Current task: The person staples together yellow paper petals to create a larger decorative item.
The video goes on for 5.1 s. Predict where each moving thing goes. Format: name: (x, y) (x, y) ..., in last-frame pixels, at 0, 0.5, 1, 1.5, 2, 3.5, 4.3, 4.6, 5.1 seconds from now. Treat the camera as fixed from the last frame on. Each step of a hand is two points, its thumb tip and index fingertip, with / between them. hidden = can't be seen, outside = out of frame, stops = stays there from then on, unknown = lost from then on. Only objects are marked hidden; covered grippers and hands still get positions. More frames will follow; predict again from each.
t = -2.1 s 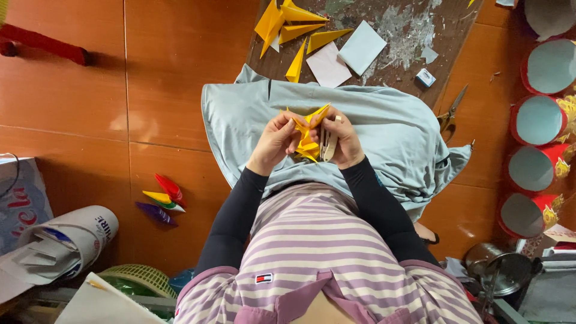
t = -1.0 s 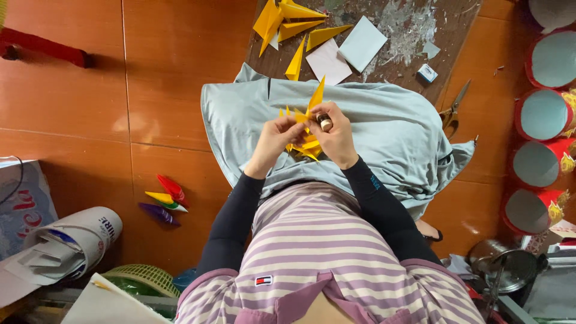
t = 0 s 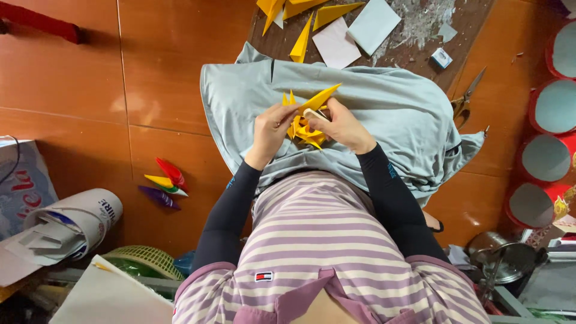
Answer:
cream stapler: (316, 117) (311, 116) (295, 103) (286, 123) (334, 118) (332, 133) (330, 115) (336, 105) (318, 114)
yellow paper petal: (319, 98) (319, 101) (292, 89) hidden hidden hidden hidden hidden hidden
yellow paper petal: (301, 42) (301, 42) (301, 42) (301, 42) (305, 37) (307, 116) (323, 93) (317, 85) (329, 101)
left hand: (295, 115)/(297, 105) (293, 124)/(297, 104) (286, 117)/(287, 110) (271, 70)/(271, 64) (304, 59)/(298, 53) (306, 110)/(307, 101) (301, 106)/(305, 111) (296, 102)/(301, 103) (301, 112)/(302, 104)
right hand: (308, 119)/(307, 111) (303, 118)/(301, 114) (289, 109)/(293, 92) (288, 128)/(288, 114) (324, 128)/(324, 102) (311, 121)/(311, 117) (312, 113)/(321, 93) (350, 98)/(337, 91) (315, 113)/(310, 113)

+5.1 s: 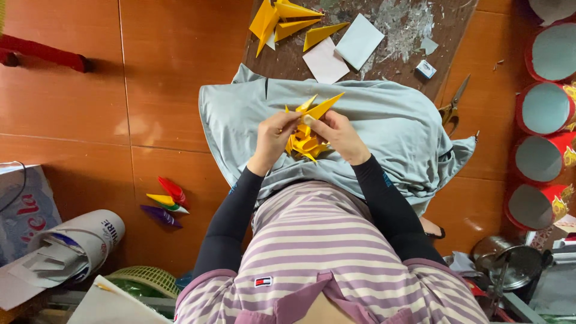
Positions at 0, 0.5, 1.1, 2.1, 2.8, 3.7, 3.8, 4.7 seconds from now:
cream stapler: (312, 122) (326, 129) (384, 111) (349, 122) (338, 142) (332, 126) (334, 123) (317, 125)
yellow paper petal: (322, 34) (322, 34) (334, 31) (324, 91) (319, 115) (323, 103) (323, 99) (325, 111)
left hand: (296, 122)/(297, 114) (297, 122)/(299, 119) (322, 52)/(324, 43) (309, 107)/(315, 100) (299, 111)/(305, 114) (310, 120)/(307, 95) (309, 124)/(308, 114) (300, 119)/(299, 114)
right hand: (310, 122)/(305, 122) (323, 126)/(320, 128) (401, 98)/(373, 96) (342, 112)/(335, 101) (335, 109)/(327, 111) (317, 124)/(318, 117) (317, 121)/(323, 108) (313, 125)/(307, 117)

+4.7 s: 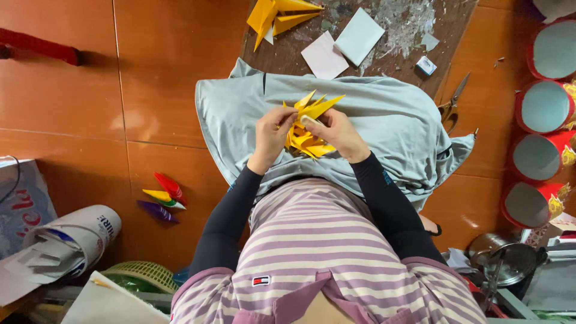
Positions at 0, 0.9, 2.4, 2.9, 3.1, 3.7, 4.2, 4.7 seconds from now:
cream stapler: (311, 122) (345, 102) (333, 126) (332, 134) (330, 136) (333, 109) (335, 110) (317, 117)
yellow paper petal: (259, 14) (259, 14) (315, 93) (310, 114) (306, 112) (320, 88) (310, 84) (324, 100)
left hand: (294, 115)/(294, 110) (281, 86)/(284, 82) (299, 101)/(298, 100) (301, 104)/(305, 105) (302, 105)/(301, 97) (305, 110)/(300, 87) (293, 103)/(299, 106) (299, 115)/(301, 106)
right hand: (307, 123)/(302, 114) (351, 99)/(344, 103) (326, 94)/(323, 90) (322, 109)/(319, 106) (313, 115)/(316, 112) (315, 109)/(320, 101) (345, 87)/(331, 85) (312, 119)/(310, 113)

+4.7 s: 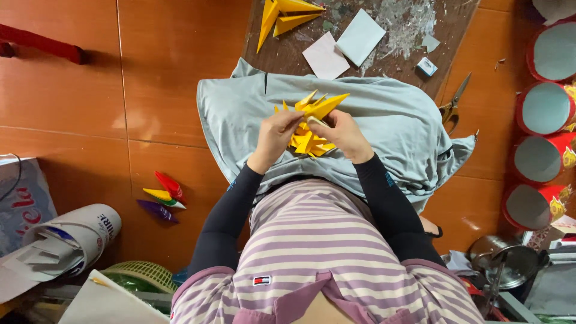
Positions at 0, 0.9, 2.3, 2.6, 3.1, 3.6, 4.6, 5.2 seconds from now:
cream stapler: (317, 123) (382, 104) (331, 133) (330, 133) (318, 128) (328, 116) (324, 118) (375, 106)
yellow paper petal: (324, 106) (336, 121) hidden hidden hidden hidden hidden hidden
yellow paper petal: (267, 22) (267, 22) (313, 99) (307, 115) (304, 101) (321, 90) (336, 107) (338, 121)
left hand: (299, 121)/(301, 113) (298, 89)/(300, 83) (294, 99)/(298, 100) (304, 103)/(306, 109) (302, 115)/(306, 96) (300, 107)/(305, 110) (307, 119)/(312, 107) (303, 81)/(304, 76)
right hand: (312, 125)/(310, 119) (393, 90)/(376, 88) (333, 97)/(323, 97) (316, 110)/(316, 109) (301, 126)/(298, 121) (311, 113)/(318, 93) (321, 116)/(319, 117) (396, 88)/(363, 96)

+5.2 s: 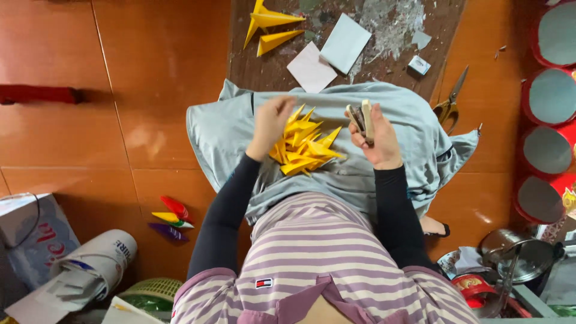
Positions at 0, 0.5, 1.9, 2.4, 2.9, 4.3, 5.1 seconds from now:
cream stapler: (362, 122) (368, 122) (327, 150) (328, 164) (322, 166) (318, 137) (333, 125)
yellow paper petal: (275, 40) (287, 47) (304, 132) (305, 129) (296, 141) (303, 114) hidden
left hand: (291, 104)/(291, 99) (273, 46)/(273, 43) (298, 145)/(301, 124) (289, 135)/(290, 134) (294, 138)/(295, 126) (286, 127)/(290, 125) (288, 152)/(289, 147)
right hand: (381, 105)/(350, 114) (387, 105)/(353, 110) (313, 144)/(308, 140) (325, 127)/(314, 121) (305, 147)/(306, 143) (316, 135)/(312, 120) (337, 126)/(332, 130)

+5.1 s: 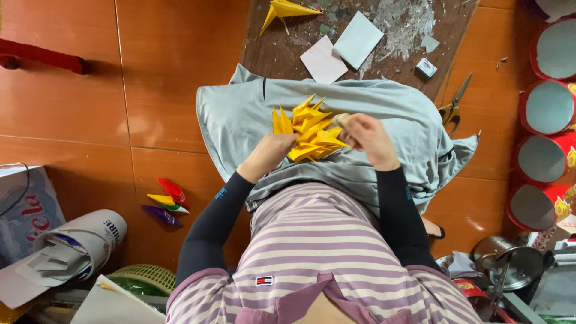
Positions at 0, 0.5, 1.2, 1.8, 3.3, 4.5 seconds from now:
cream stapler: (343, 121) (372, 119) (352, 132) (332, 144) (324, 126) (314, 126)
yellow paper petal: (294, 10) (294, 10) (338, 82) (311, 103) (314, 94) (324, 114)
left hand: (295, 145)/(295, 141) (278, 43)/(280, 31) (313, 91)/(314, 85) (295, 114)/(294, 111) (296, 119)/(302, 122) (296, 126)/(298, 117)
right hand: (348, 122)/(341, 126) (383, 105)/(362, 99) (326, 96)/(322, 77) (330, 102)/(322, 98) (305, 124)/(312, 109) (311, 124)/(307, 121)

